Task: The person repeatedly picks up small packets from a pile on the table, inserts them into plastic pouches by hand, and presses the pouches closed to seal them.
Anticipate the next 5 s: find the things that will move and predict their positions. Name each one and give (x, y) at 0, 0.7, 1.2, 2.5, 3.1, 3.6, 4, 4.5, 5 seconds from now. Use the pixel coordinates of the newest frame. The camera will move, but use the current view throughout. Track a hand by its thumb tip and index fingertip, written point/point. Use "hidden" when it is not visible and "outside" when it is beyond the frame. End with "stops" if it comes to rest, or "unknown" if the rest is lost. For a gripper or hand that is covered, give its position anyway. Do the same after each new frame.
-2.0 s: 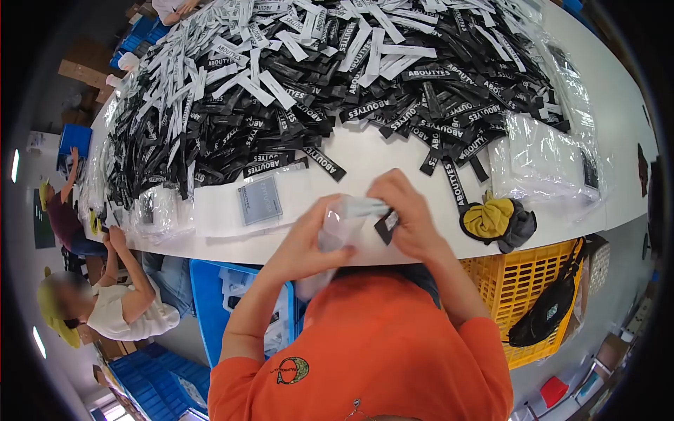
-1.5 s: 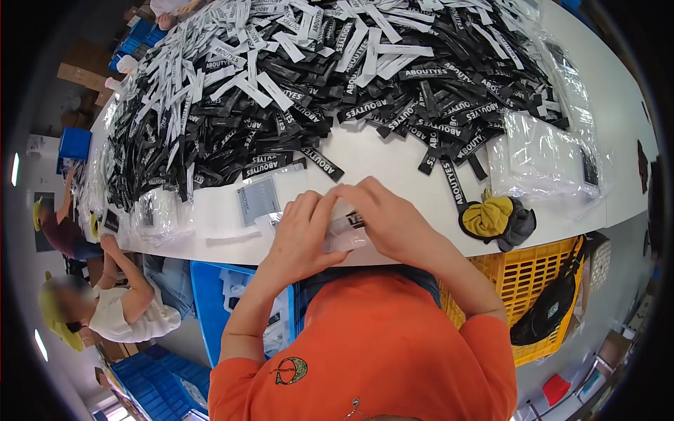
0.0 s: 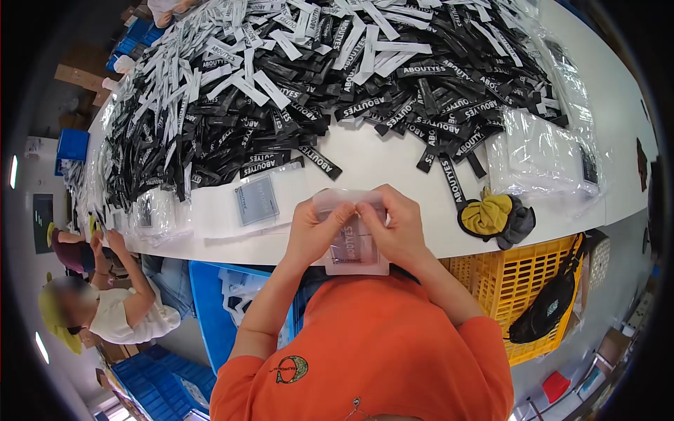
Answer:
frosted plastic pouch: (354, 233) (257, 314) hidden hidden hidden hidden hidden hidden hidden
frosted plastic pouch: (254, 201) (254, 201) (255, 205) (313, 233) (323, 241) (295, 251) (327, 249) (304, 226) (330, 223)
black and white packet pair: hidden hidden (404, 54) (365, 213) (370, 207) (379, 201) (359, 226) (366, 217) (361, 211)
left hand: (350, 207)/(351, 210) (260, 261)/(264, 237) (292, 189)/(277, 163) (314, 209)/(313, 189) (331, 226)/(336, 223) (326, 192)/(340, 199) (356, 237)/(361, 196) (328, 240)/(338, 195) (355, 231)/(346, 182)
right hand: (359, 207)/(367, 208) (424, 86)/(426, 66) (412, 82)/(392, 61) (348, 217)/(346, 211) (342, 226)/(351, 230) (354, 204)/(352, 200) (347, 212)/(348, 203) (392, 205)/(378, 191) (365, 229)/(363, 212)

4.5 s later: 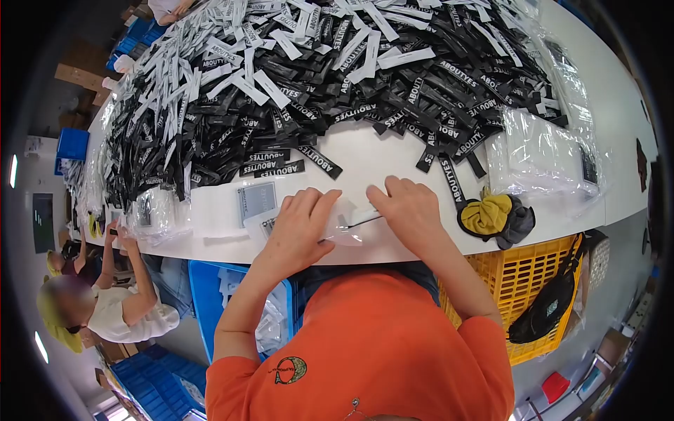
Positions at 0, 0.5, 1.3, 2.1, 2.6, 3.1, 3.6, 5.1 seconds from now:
frosted plastic pouch: (303, 225) (330, 223) (337, 231) (348, 225) (258, 314) hidden hidden hidden
frosted plastic pouch: (254, 201) (254, 201) (254, 201) (254, 201) (254, 201) (249, 205) (271, 199) (309, 223)
black and white packet pair: (365, 217) (361, 210) (341, 229) (348, 231) hidden hidden hidden hidden
black and white packet pair: hidden hidden hidden hidden (398, 57) (397, 118) (375, 203) (383, 204)
left hand: (328, 240)/(338, 194) (355, 231)/(346, 182) (333, 200)/(333, 195) (341, 195)/(344, 187) (250, 262)/(259, 248) (298, 196)/(282, 166) (290, 184)/(279, 177) (333, 237)/(332, 187)
right hand: (391, 205)/(378, 190) (365, 229)/(362, 212) (371, 218)/(358, 182) (365, 199)/(365, 202) (415, 71)/(399, 47) (397, 128)/(406, 123) (376, 202)/(362, 184) (384, 205)/(372, 192)

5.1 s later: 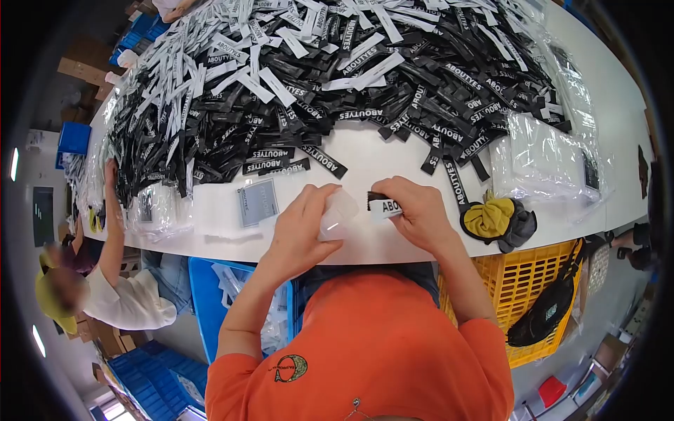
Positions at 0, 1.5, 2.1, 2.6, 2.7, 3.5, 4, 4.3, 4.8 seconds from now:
frosted plastic pouch: (314, 223) (354, 227) (354, 240) (347, 251) (351, 248) (360, 229) (255, 285) hidden hidden
black and white packet pair: (388, 205) (353, 231) (350, 242) (346, 251) (349, 250) (359, 240) hidden hidden hidden
white packet: hidden hidden hidden hidden hidden (341, 85) (341, 85) (343, 95) (336, 150)
left hand: (336, 237)/(337, 187) (346, 198)/(345, 197) (346, 204)/(347, 204) (345, 207)/(345, 207) (347, 209)/(347, 210) (344, 202)/(351, 196) (254, 248)/(261, 241) (310, 178)/(323, 160) (357, 186)/(361, 179)
right hand: (388, 206)/(377, 193) (385, 206)/(378, 188) (378, 211)/(370, 197) (373, 214)/(360, 190) (371, 225)/(358, 201) (370, 202)/(372, 206) (375, 103)/(363, 81) (384, 94)/(371, 83) (375, 187)/(374, 160)

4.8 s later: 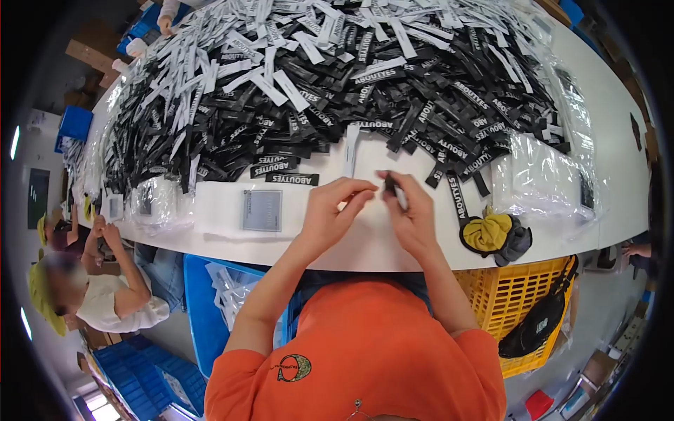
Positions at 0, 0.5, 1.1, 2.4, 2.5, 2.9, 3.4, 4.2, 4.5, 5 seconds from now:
frosted plastic pouch: (259, 210) (262, 217) (325, 246) (372, 239) (373, 256) (367, 275) (351, 262) (328, 231) (345, 232) (359, 233)
black and white packet pair: (396, 191) (398, 213) (371, 218) (392, 198) (380, 209) (404, 191) (373, 194) (359, 225) (373, 220) (364, 231)
left hand: (366, 194)/(370, 188) (296, 195)/(290, 179) (330, 221)/(344, 212) (359, 220)/(347, 212) (362, 229)/(357, 223) (351, 198)/(356, 210) (316, 185)/(339, 189) (342, 252)/(348, 207) (352, 252)/(353, 203) (356, 217)/(351, 206)
right hand: (382, 197)/(384, 170) (387, 216)/(380, 199) (360, 229)/(366, 219) (377, 213)/(381, 205) (371, 219)/(375, 211) (369, 206)/(371, 201) (360, 195)/(360, 206) (384, 220)/(378, 207) (388, 215)/(388, 198) (390, 222)/(390, 207)

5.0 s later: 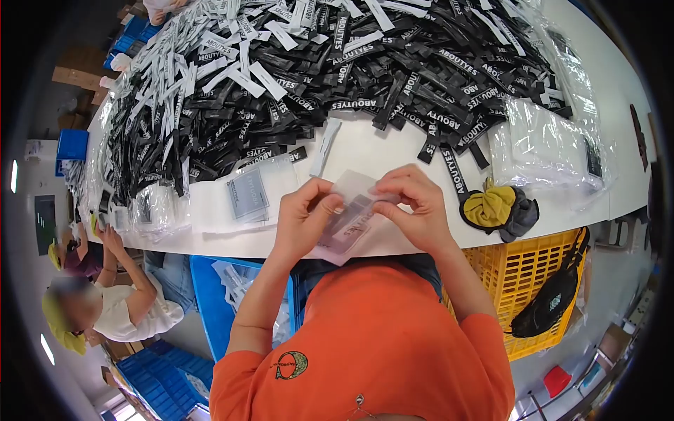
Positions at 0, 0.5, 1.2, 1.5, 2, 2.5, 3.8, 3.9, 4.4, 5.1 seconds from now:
frosted plastic pouch: (347, 218) (341, 229) (345, 224) (315, 230) (316, 265) (249, 308) hidden hidden hidden hidden
frosted plastic pouch: (245, 196) (245, 196) (245, 196) (245, 196) (245, 196) (245, 196) (245, 196) (245, 196) (235, 206) (287, 232)
black and white packet pair: (352, 216) (343, 231) (346, 234) (321, 232) hidden hidden hidden hidden hidden hidden
black and white packet pair: hidden hidden hidden hidden hidden hidden (358, 190) (351, 185) (400, 185) (388, 195)
left hand: (343, 202)/(337, 190) (337, 200)/(335, 201) (334, 201)/(340, 197) (229, 230)/(249, 245) (334, 262)/(330, 233) (243, 310)/(238, 302) (359, 181)/(368, 186) (357, 181)/(358, 178) (276, 186)/(257, 160) (339, 244)/(342, 199)
right hand: (377, 204)/(376, 188) (379, 211)/(367, 188) (355, 195)/(354, 196) (339, 208)/(334, 209) outside/(311, 415) (256, 141)/(250, 138) (365, 210)/(363, 195) (361, 209)/(372, 181) (384, 173)/(383, 171) (351, 215)/(363, 215)

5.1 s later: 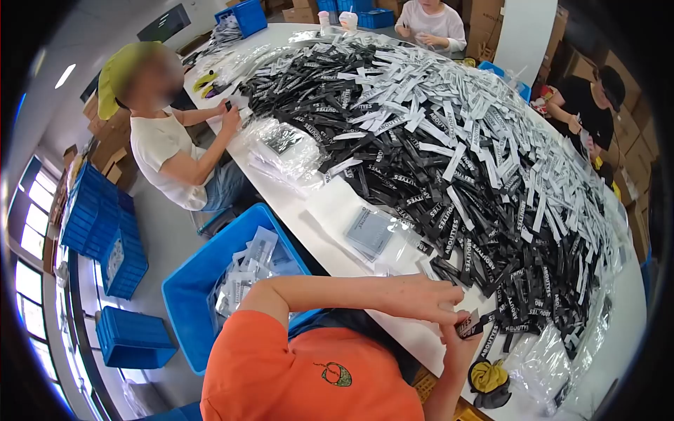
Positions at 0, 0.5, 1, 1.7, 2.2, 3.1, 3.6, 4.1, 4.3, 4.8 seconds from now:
frosted plastic pouch: (394, 289) (424, 342) (445, 323) (401, 280) (412, 285) (419, 315) (420, 324) (423, 321) (417, 321) (428, 318)
black and white packet pair: (473, 324) (489, 323) (466, 332) (438, 313) (444, 307) (428, 317) (423, 324) (423, 325) (419, 324) (427, 325)
left hand: (443, 329)/(460, 307) (467, 305)/(463, 309) (446, 337)/(456, 326) (404, 308)/(445, 283) (416, 313)/(454, 281) (439, 300)/(437, 299) (441, 299)/(438, 299) (443, 295)/(439, 294) (444, 292)/(441, 292) (439, 296)/(442, 295)
right hand: (442, 317)/(449, 323) (473, 318)/(480, 309) (465, 314)/(467, 315) (452, 315)/(453, 303) (443, 314)/(449, 309) (452, 321)/(452, 314) (459, 319)/(453, 313) (470, 316)/(469, 300) (471, 316)/(476, 300) (453, 308)/(449, 313)

